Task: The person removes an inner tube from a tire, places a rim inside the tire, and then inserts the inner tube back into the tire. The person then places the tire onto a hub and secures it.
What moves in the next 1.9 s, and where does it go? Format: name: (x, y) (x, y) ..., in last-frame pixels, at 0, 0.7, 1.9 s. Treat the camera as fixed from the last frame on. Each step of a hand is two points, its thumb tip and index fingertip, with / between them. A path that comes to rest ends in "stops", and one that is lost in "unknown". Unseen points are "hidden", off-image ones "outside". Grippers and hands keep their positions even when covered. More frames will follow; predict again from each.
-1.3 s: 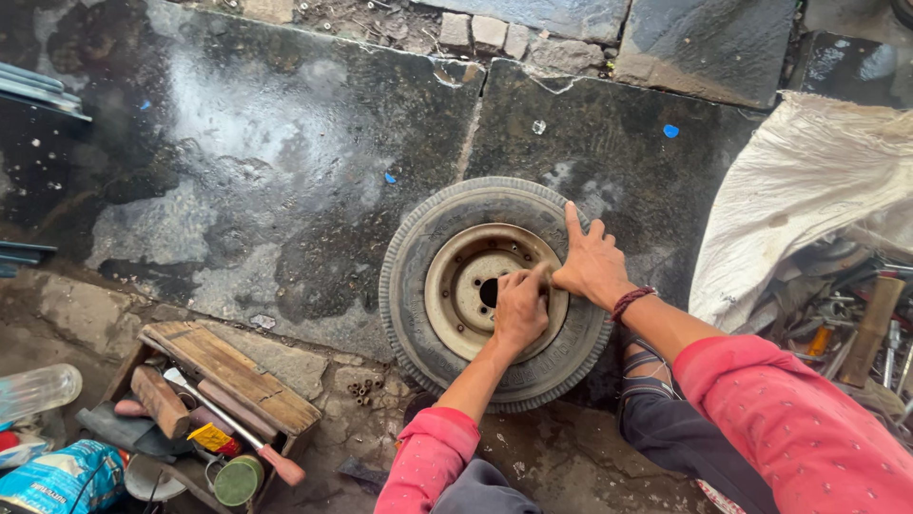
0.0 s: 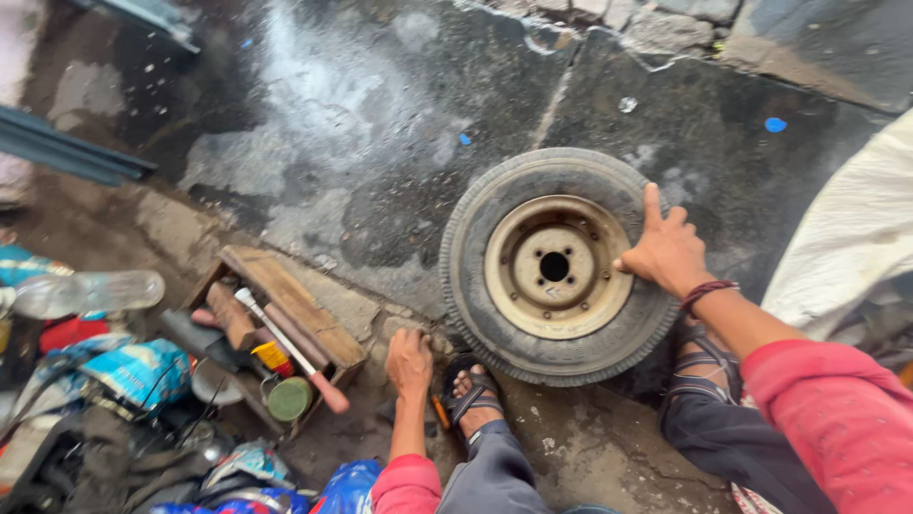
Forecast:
left hand: (427, 332)/(421, 325) (564, 219)/(558, 208) (564, 219)/(554, 214)
right hand: (616, 265)/(656, 182) (614, 268)/(655, 185) (563, 200)/(605, 148)

